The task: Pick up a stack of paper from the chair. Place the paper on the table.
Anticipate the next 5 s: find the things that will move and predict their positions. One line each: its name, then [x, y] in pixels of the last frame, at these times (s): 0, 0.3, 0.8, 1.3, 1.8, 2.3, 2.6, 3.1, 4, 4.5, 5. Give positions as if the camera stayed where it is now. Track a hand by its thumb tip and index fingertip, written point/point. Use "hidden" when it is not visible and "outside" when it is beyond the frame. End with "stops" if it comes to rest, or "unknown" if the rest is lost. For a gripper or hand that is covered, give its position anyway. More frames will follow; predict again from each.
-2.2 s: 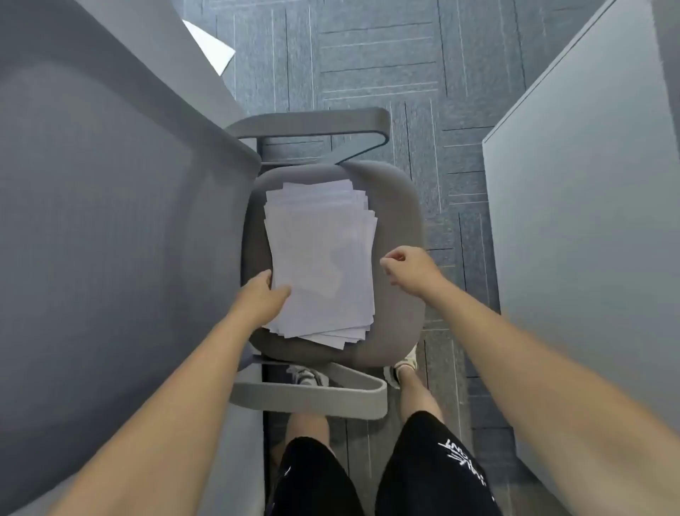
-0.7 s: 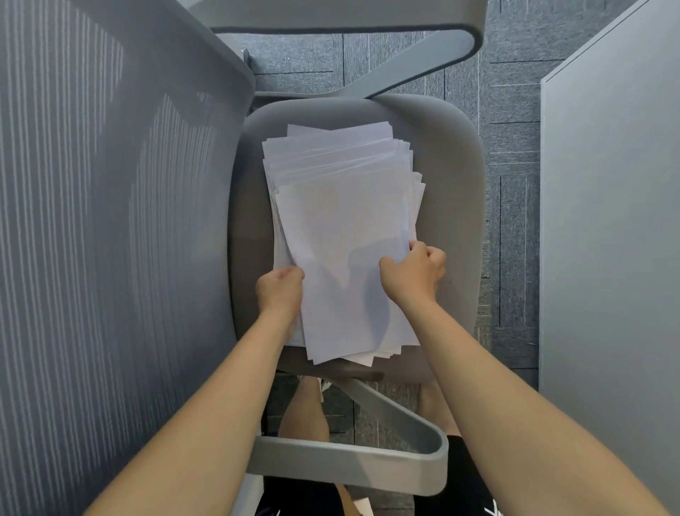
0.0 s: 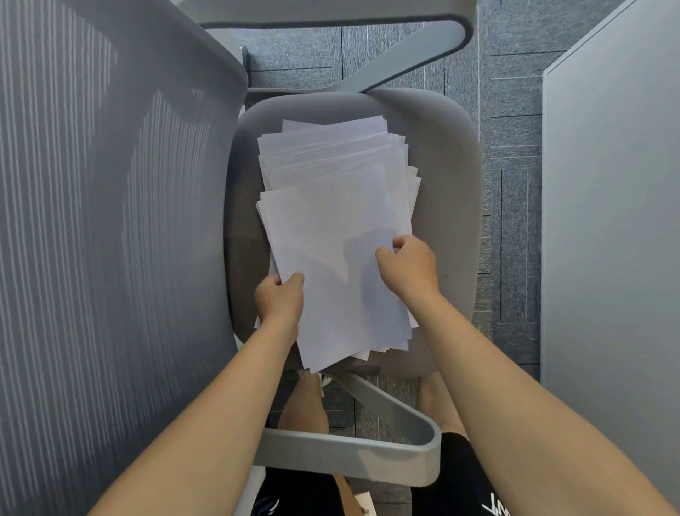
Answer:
stack of white paper: [336, 266] [340, 276] [388, 229] hidden hidden hidden hidden hidden hidden hidden hidden
left hand: [299, 276]/[303, 277] [315, 274]/[310, 277] [321, 240]/[317, 229] unknown
right hand: [383, 250]/[387, 250] [369, 263]/[368, 261] [481, 225]/[466, 221] unknown

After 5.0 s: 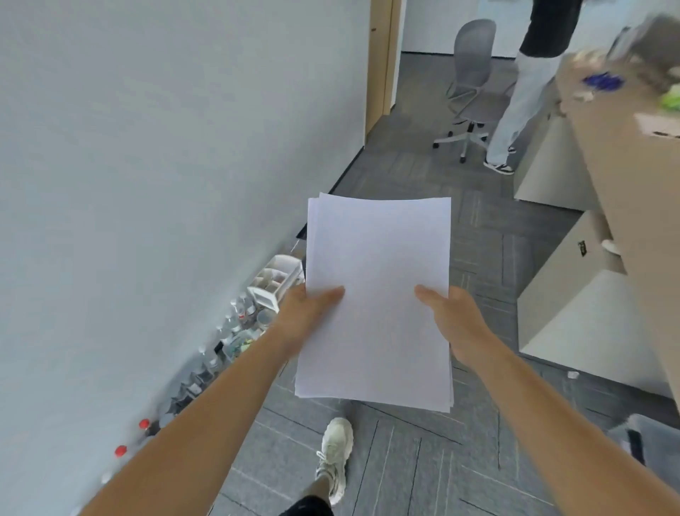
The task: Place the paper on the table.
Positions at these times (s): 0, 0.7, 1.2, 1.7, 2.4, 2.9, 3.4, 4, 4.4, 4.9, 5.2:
stack of white paper: [377, 301] [521, 165] [599, 127] [661, 97] outside outside outside [676, 97] [676, 95] outside outside
left hand: [346, 291]/[340, 292] [501, 147]/[497, 154] [584, 112]/[580, 121] [649, 83]/[650, 86] outside outside outside [679, 92]/outside outside/[676, 93] outside outside
right hand: [415, 287]/[407, 292] [557, 160]/[550, 158] [633, 125]/[627, 124] outside outside outside outside outside outside outside outside

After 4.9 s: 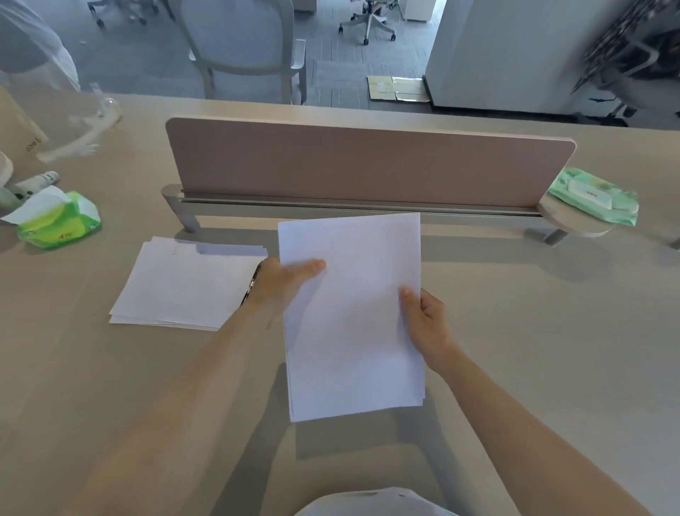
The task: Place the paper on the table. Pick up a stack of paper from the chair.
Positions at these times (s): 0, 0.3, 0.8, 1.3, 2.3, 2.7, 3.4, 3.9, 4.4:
stack of white paper: [353, 315] [357, 285] [356, 294] [334, 308] [312, 302] stops
left hand: [329, 259]/[322, 263] [329, 274]/[320, 268] [330, 272]/[324, 270] [295, 289]/[286, 298] [274, 296]/[271, 286] [271, 295]/[269, 284] [282, 293]/[288, 285] [350, 359]/[352, 353] [585, 464]/[581, 457]
right hand: [404, 286]/[395, 309] [389, 285]/[389, 287] [388, 286]/[387, 289] [374, 287]/[378, 298] [350, 289]/[354, 297] [348, 285]/[350, 295] [369, 292]/[364, 301] [454, 368]/[449, 368] outside

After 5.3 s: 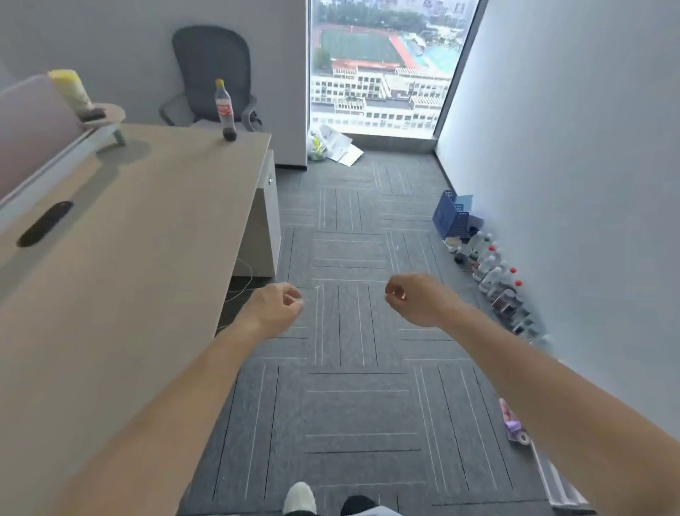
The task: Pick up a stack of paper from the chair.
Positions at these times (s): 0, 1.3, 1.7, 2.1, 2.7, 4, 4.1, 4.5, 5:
left hand: [302, 300]/[301, 297] [323, 107]/[323, 111] [317, 85]/[316, 87] [284, 70]/[282, 72] [228, 63]/[224, 68] [211, 134]/[211, 133] [211, 132]/[211, 131] [209, 133]/[208, 129] [208, 135]/[207, 137]
right hand: [389, 293]/[389, 295] [368, 108]/[370, 111] [351, 82]/[351, 86] [310, 59]/[310, 64] [248, 49]/[246, 53] [216, 126]/[215, 129] [216, 125]/[215, 126] stops

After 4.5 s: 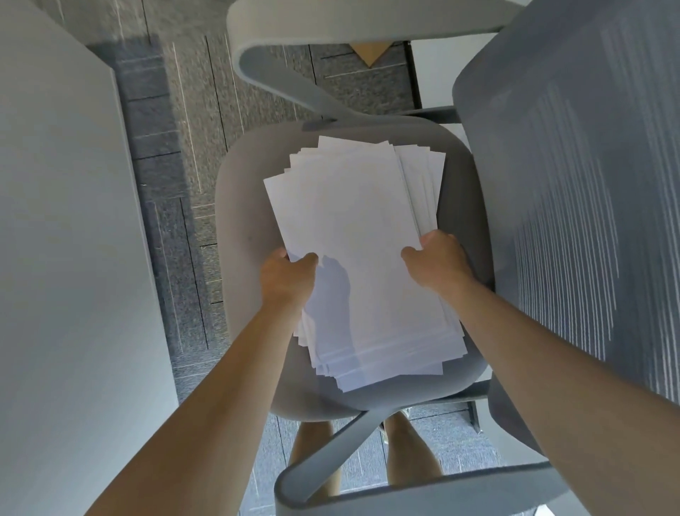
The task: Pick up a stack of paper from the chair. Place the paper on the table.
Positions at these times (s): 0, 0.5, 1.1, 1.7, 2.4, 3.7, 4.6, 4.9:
stack of white paper: [353, 255] [353, 254] [344, 262] [342, 263] [306, 281] hidden hidden hidden
left hand: [311, 259]/[299, 266] [303, 257]/[300, 254] [301, 264]/[298, 268] [299, 266]/[292, 279] [250, 280]/[249, 304] unknown
right hand: [412, 251]/[420, 261] [405, 247]/[418, 248] [398, 247]/[410, 241] [394, 239]/[411, 230] [340, 249]/[348, 255] unknown

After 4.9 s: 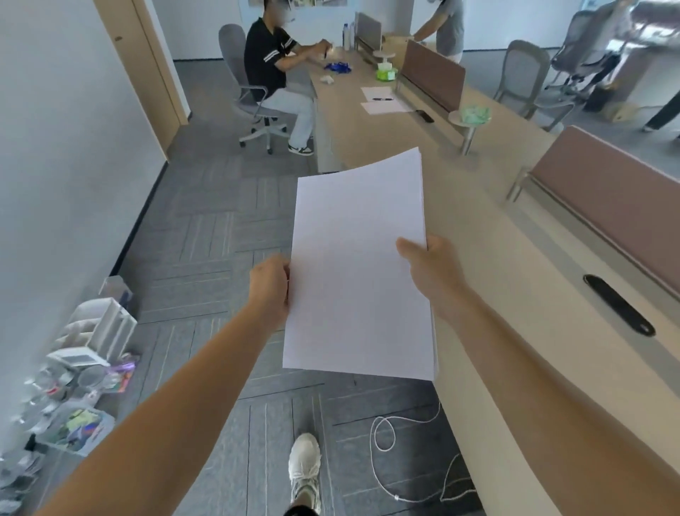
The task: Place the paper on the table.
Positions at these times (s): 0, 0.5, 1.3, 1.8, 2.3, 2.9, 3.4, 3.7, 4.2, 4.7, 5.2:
stack of white paper: [359, 269] [357, 156] [326, 93] [333, 76] [376, 78] [387, 88] [390, 92] [390, 93] [389, 94] [388, 110] [396, 116]
left hand: [287, 277]/[274, 275] [325, 150]/[331, 156] [310, 83]/[311, 88] [321, 72]/[321, 74] [366, 73]/[362, 82] [384, 87]/[386, 82] [383, 91]/[387, 89] [386, 91]/[386, 89] [393, 84]/[391, 84] [385, 104]/[384, 101] [393, 110]/[391, 114]
right hand: [401, 245]/[402, 256] [382, 138]/[378, 145] [341, 82]/[343, 85] [348, 70]/[346, 68] [383, 75]/[384, 79] [390, 90]/[393, 87] [390, 96]/[394, 94] [391, 97]/[394, 97] [402, 98]/[400, 99] [402, 115]/[398, 111] [407, 121]/[403, 118]

